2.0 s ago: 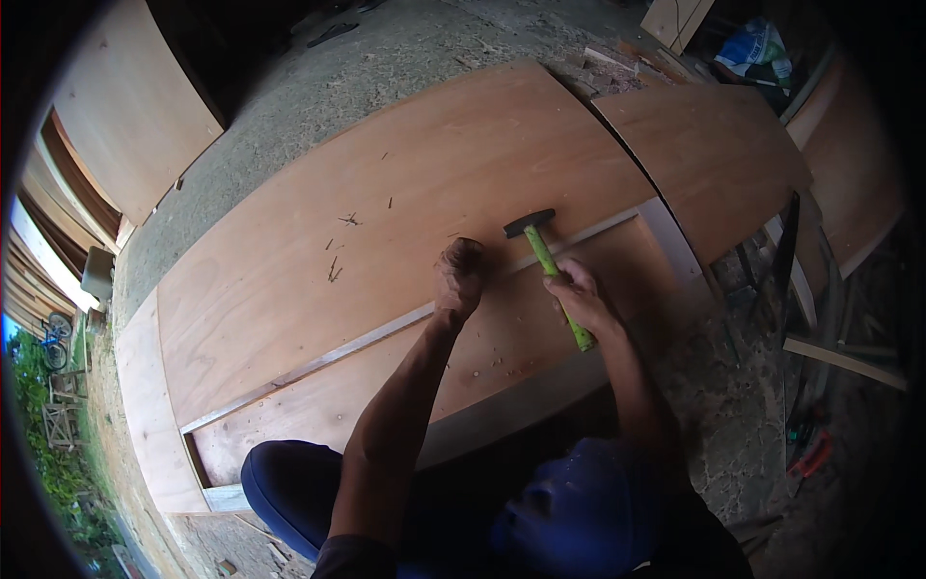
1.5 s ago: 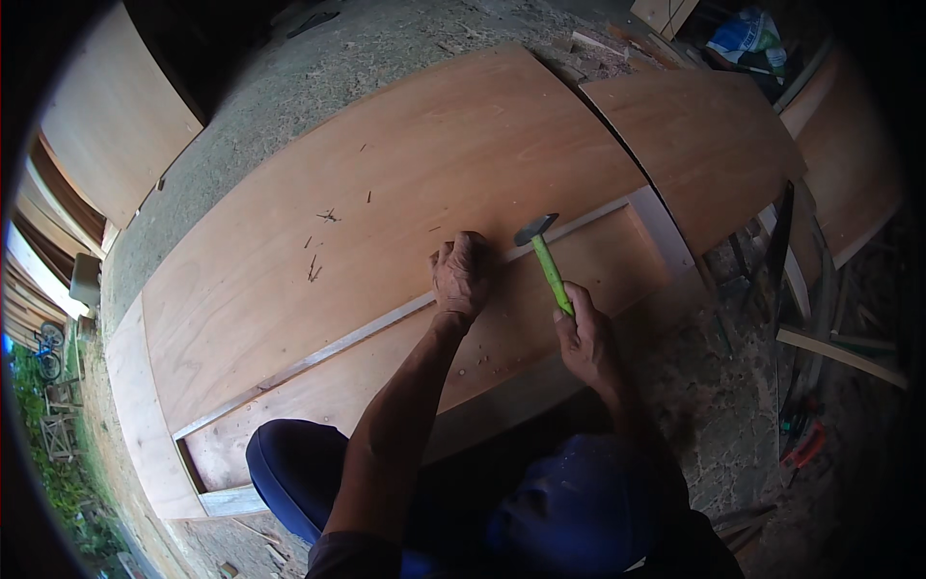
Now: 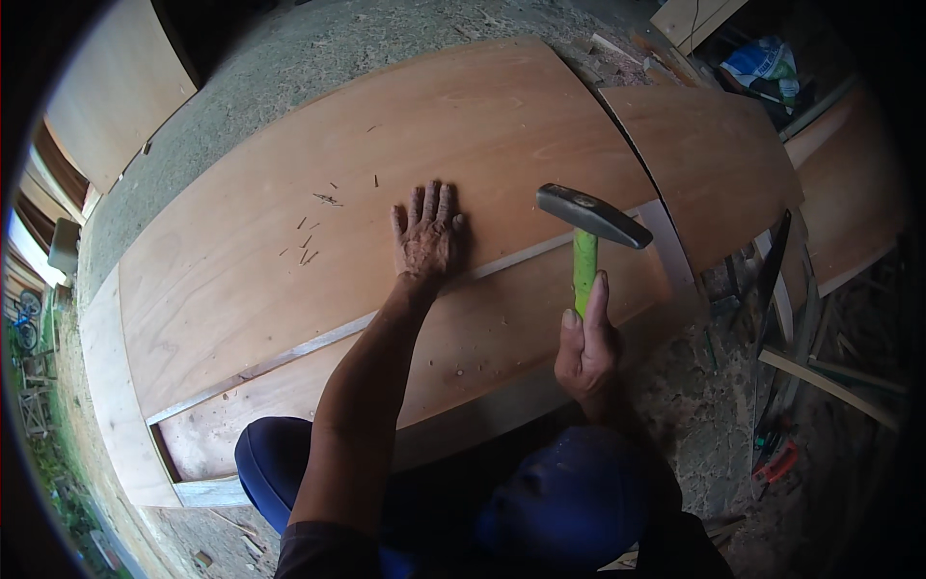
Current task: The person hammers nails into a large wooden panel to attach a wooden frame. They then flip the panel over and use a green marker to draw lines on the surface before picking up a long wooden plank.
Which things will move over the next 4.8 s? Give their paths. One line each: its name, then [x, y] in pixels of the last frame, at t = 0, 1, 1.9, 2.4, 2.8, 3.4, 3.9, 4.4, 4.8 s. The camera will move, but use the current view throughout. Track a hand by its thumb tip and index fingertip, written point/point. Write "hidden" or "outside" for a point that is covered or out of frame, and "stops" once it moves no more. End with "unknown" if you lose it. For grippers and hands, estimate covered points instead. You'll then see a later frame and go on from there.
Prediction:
hammer with green handle: [586, 253] [562, 264] [584, 282] [578, 279] [589, 283] [606, 258] [588, 226] [616, 215] [590, 234]
left hand: [457, 218]/[444, 186] [458, 216]/[444, 185] [379, 234]/[382, 218] [346, 230]/[350, 216] [463, 212]/[461, 199] [560, 224]/[560, 216] [557, 227]/[554, 210] [537, 228]/[532, 184] unknown
right hand: [556, 314]/[580, 262] [554, 321]/[572, 275] [577, 328]/[593, 290] [566, 329]/[583, 297] [570, 327]/[589, 301] [595, 312]/[628, 274] [590, 290]/[610, 239] [606, 281]/[634, 237] [594, 296]/[607, 249]

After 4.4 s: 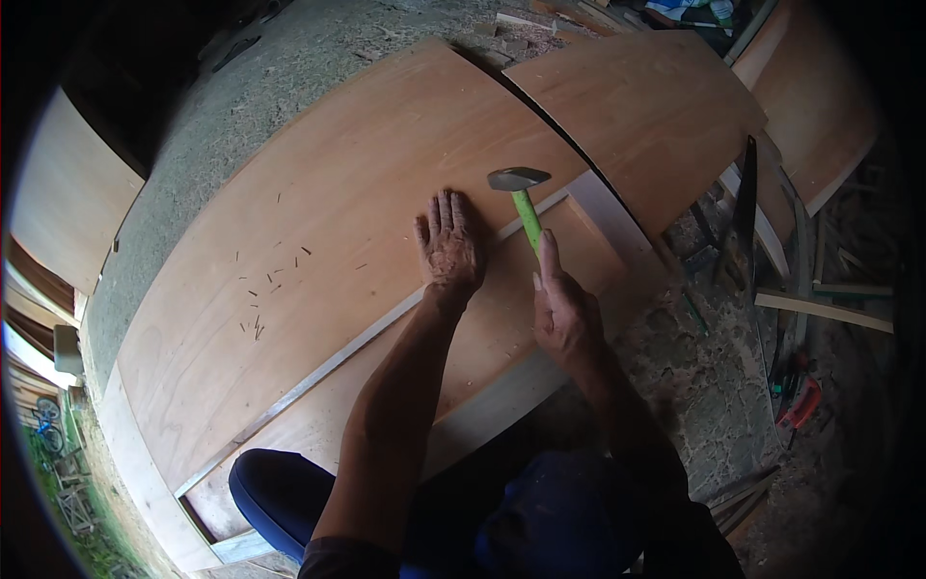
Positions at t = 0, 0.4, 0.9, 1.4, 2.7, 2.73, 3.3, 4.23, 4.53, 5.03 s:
hammer with green handle: [525, 210] [514, 233] [525, 214] [570, 255] [595, 260] [597, 262] [595, 242] [562, 195] [561, 196] [565, 176]
small nail: hidden hidden hidden hidden [387, 217] [412, 216] hidden hidden hidden hidden
right hand: [535, 282]/[549, 229] [536, 297]/[536, 245] [541, 290]/[551, 234] [566, 303]/[583, 264] [574, 310]/[596, 281] [573, 309]/[595, 280] [583, 294]/[611, 256] [575, 262]/[586, 206] [579, 262]/[593, 211] [576, 259]/[589, 200]

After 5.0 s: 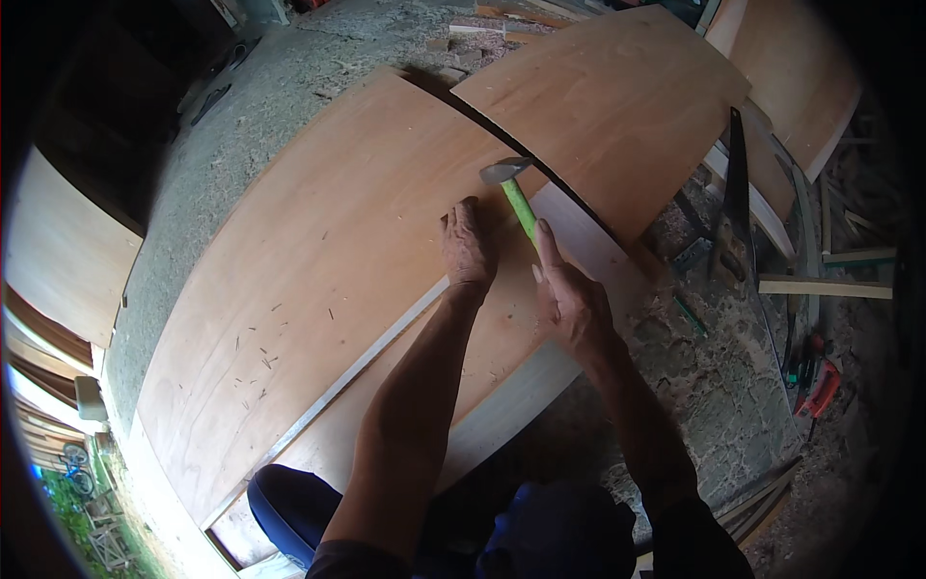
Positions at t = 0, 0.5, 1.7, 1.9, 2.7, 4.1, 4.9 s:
hammer with green handle: [517, 200] [617, 228] hidden hidden hidden hidden hidden
loose plywood sheet: [615, 111] [615, 111] [641, 83] [628, 90] [512, 211] [274, 506] [316, 487]
left hand: [481, 231]/[476, 202] [478, 245]/[483, 209] [489, 303]/[479, 252] [440, 283]/[432, 258] [358, 186]/[359, 204] outside outside/[320, 566]
right hand: [542, 285]/[543, 223] [602, 289]/[626, 248] [678, 172]/[676, 169] [684, 197]/[677, 188] [658, 318]/[658, 298] [307, 363]/[291, 339] [490, 380]/[477, 351]

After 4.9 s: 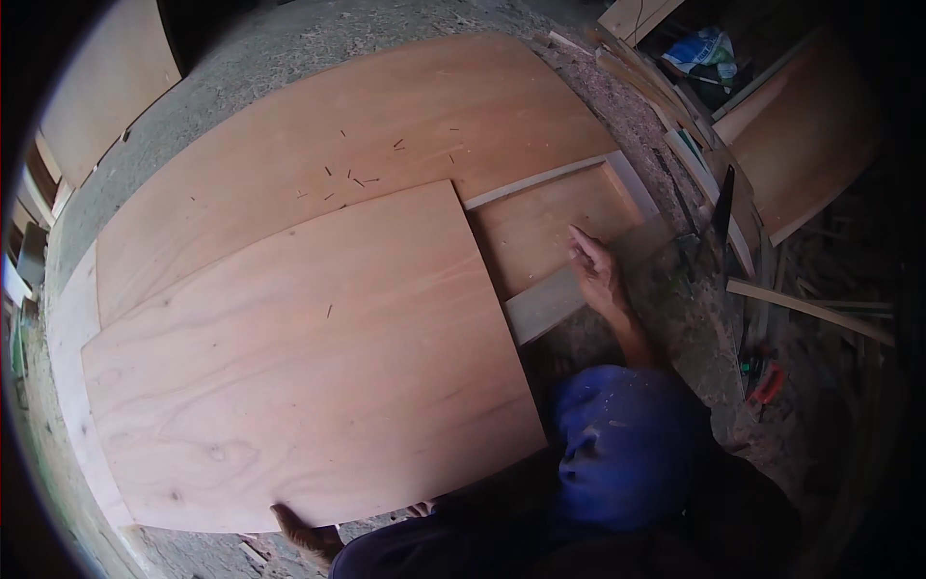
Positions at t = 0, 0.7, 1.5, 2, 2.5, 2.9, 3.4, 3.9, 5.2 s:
loose plywood sheet: [318, 362] [284, 328] [338, 241] [348, 315] [364, 360] [381, 379] [309, 410] [330, 412] [349, 397]
green marking pencil: hidden hidden [690, 283] [668, 281] [640, 280] [610, 278] hidden hidden hidden
left hand: [270, 508]/[279, 486] [182, 459]/[188, 440] [238, 444]/[244, 417] [306, 495]/[308, 469] [311, 510]/[311, 488] [333, 506]/[333, 485] [383, 526]/[382, 509] [398, 538]/[394, 520] [370, 541]/[362, 524]
right hand: [573, 252]/[570, 225] [648, 281]/[648, 253] [674, 334]/[677, 318] [661, 293]/[672, 277] [625, 298]/[623, 289] [597, 281]/[599, 268] [616, 263]/[613, 253] [625, 256]/[622, 245] [611, 259]/[609, 249]

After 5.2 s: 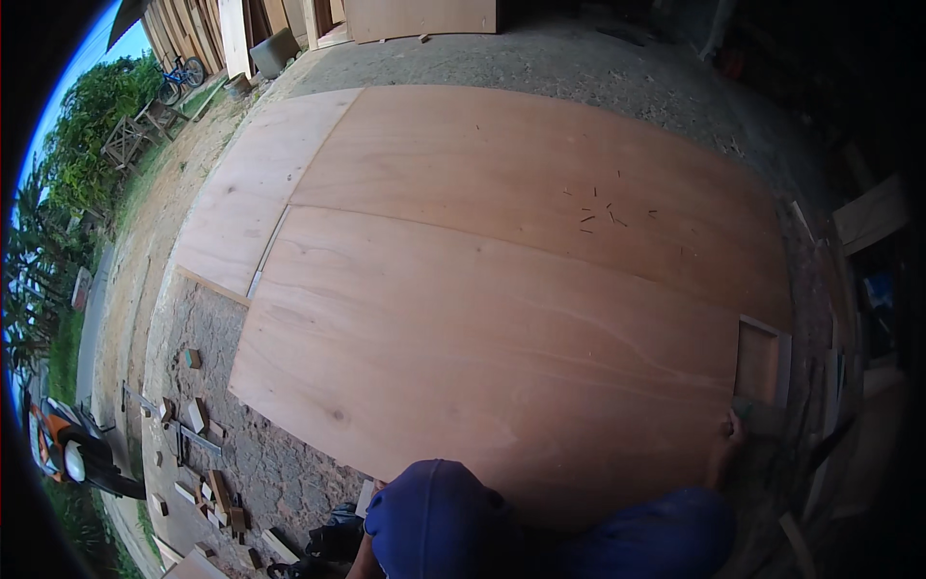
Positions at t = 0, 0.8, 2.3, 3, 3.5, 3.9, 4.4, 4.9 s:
loose plywood sheet: [485, 355] [430, 350] [670, 387] stops
green marking pencil: hidden hidden [741, 460] [728, 451] [715, 391] [749, 353] [742, 338] [740, 429]
left hand: [377, 464]/[382, 449] [349, 232]/[322, 223] [530, 290]/[519, 245] [527, 289]/[517, 244] [622, 326]/[631, 284] [679, 343]/[680, 296] [682, 351]/[683, 298] unknown
right hand: [727, 420]/[730, 413] [737, 417]/[741, 410] [726, 461]/[721, 459] [718, 423]/[722, 416] [706, 371]/[713, 366] [736, 336]/[737, 336] [729, 327]/[725, 332] [720, 415]/[719, 417]

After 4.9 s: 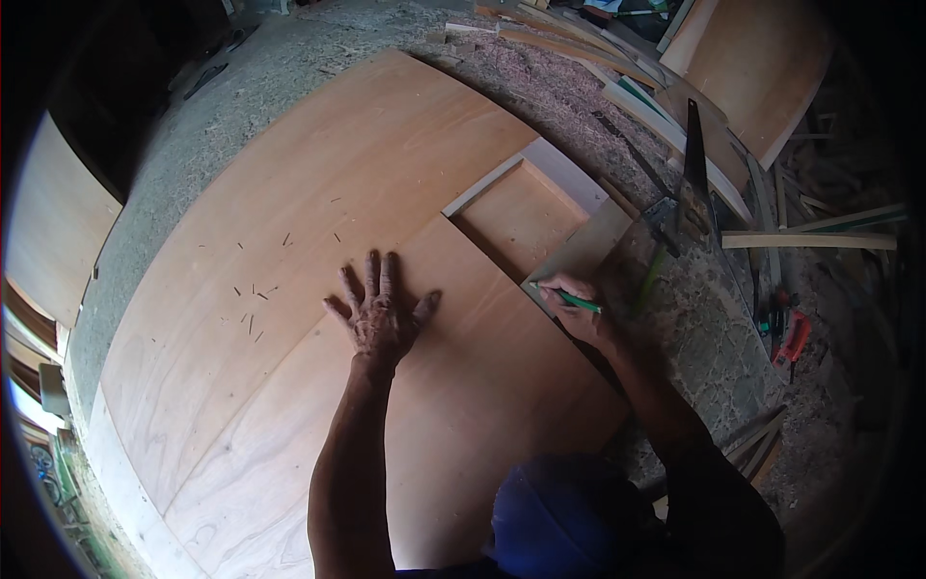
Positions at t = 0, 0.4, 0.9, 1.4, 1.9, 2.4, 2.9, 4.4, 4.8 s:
green marking pencil: [570, 298] [571, 310] [595, 349] [590, 353] [600, 346] hidden hidden [220, 568] [198, 562]
right hand: [545, 292]/[546, 293] [545, 300]/[544, 303] [572, 327]/[564, 324] [564, 330]/[560, 329] [573, 322]/[567, 317] [520, 268]/[522, 254] [441, 247]/[434, 236] outside/[226, 577] [201, 577]/[199, 566]

